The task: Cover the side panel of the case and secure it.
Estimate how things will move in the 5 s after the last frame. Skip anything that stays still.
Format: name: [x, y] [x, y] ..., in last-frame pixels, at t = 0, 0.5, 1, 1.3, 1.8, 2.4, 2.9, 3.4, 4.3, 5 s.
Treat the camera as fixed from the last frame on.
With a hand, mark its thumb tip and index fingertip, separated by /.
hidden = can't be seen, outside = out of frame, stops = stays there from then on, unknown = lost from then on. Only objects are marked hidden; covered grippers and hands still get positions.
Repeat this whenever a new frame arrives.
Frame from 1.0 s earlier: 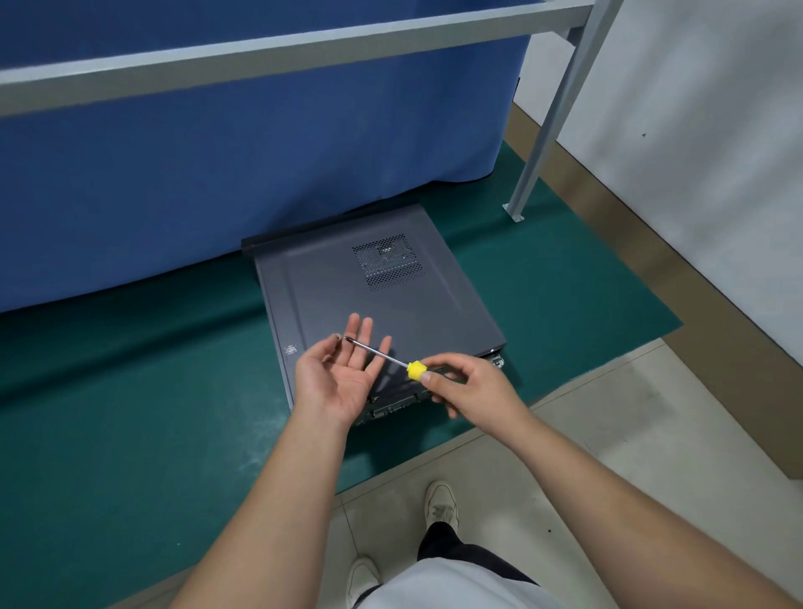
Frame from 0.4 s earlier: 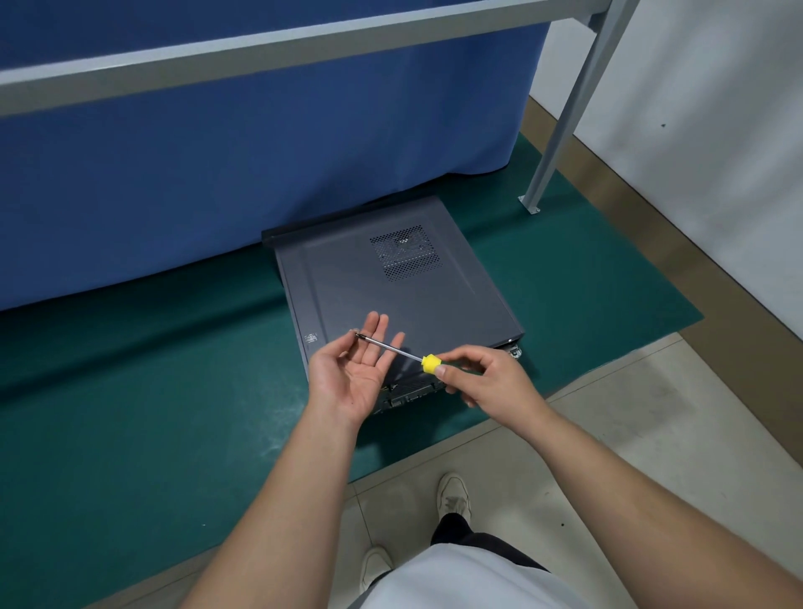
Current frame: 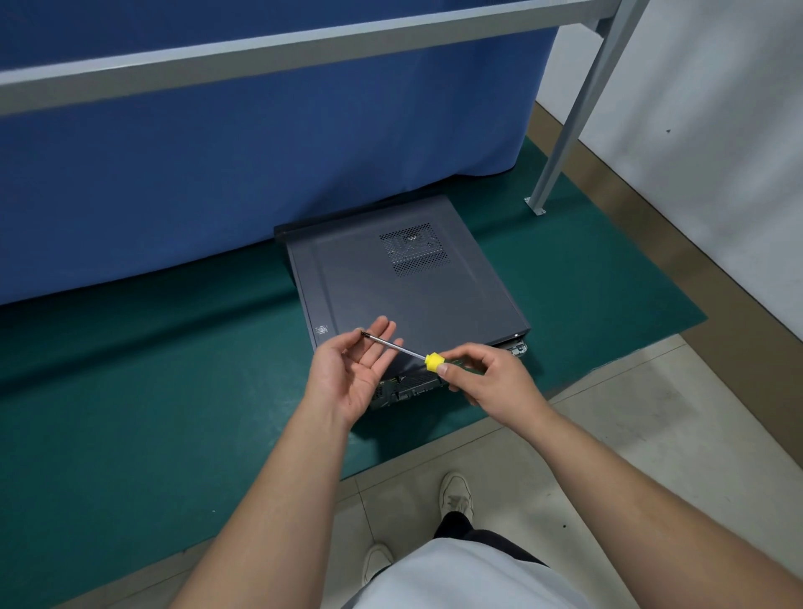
yellow and green screwdriver: [434, 362] [411, 434] [425, 460] [425, 456] [420, 451] stops
small metal screw: [364, 333] [358, 384] [393, 395] [394, 390] stops
left hand: [368, 338]/[369, 332] [361, 383]/[364, 382] [367, 393]/[370, 378] [363, 420]/[367, 360] [361, 426]/[367, 362] [363, 427]/[368, 362] stops
right hand: [438, 367]/[438, 360] [415, 433]/[411, 449] [432, 464]/[417, 474] [431, 458]/[418, 471] [426, 451]/[412, 464] [426, 448]/[411, 461] [424, 442]/[405, 466] [414, 441]/[407, 458] [401, 446]/[414, 459] [414, 436]/[412, 455]

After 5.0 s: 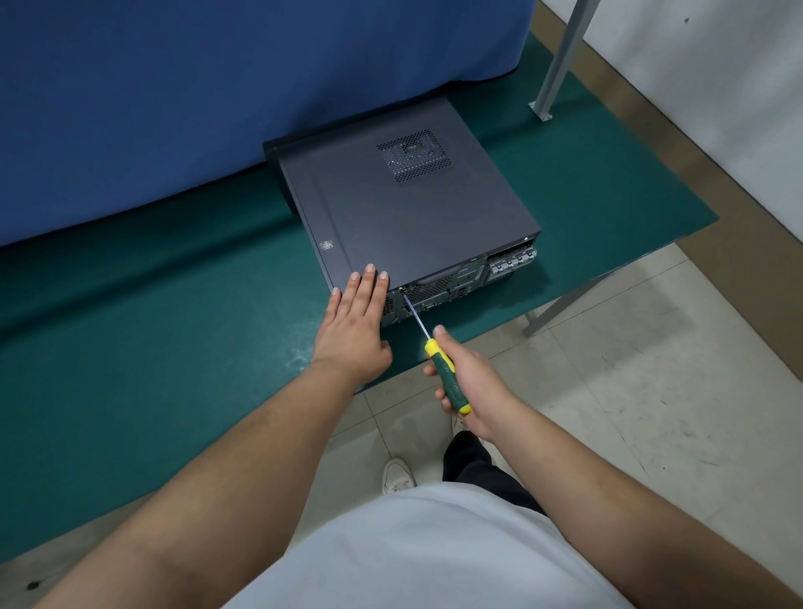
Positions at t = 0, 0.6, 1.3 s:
left hand: [380, 342]/[378, 272] [383, 316]/[378, 273] [414, 314]/[410, 301]

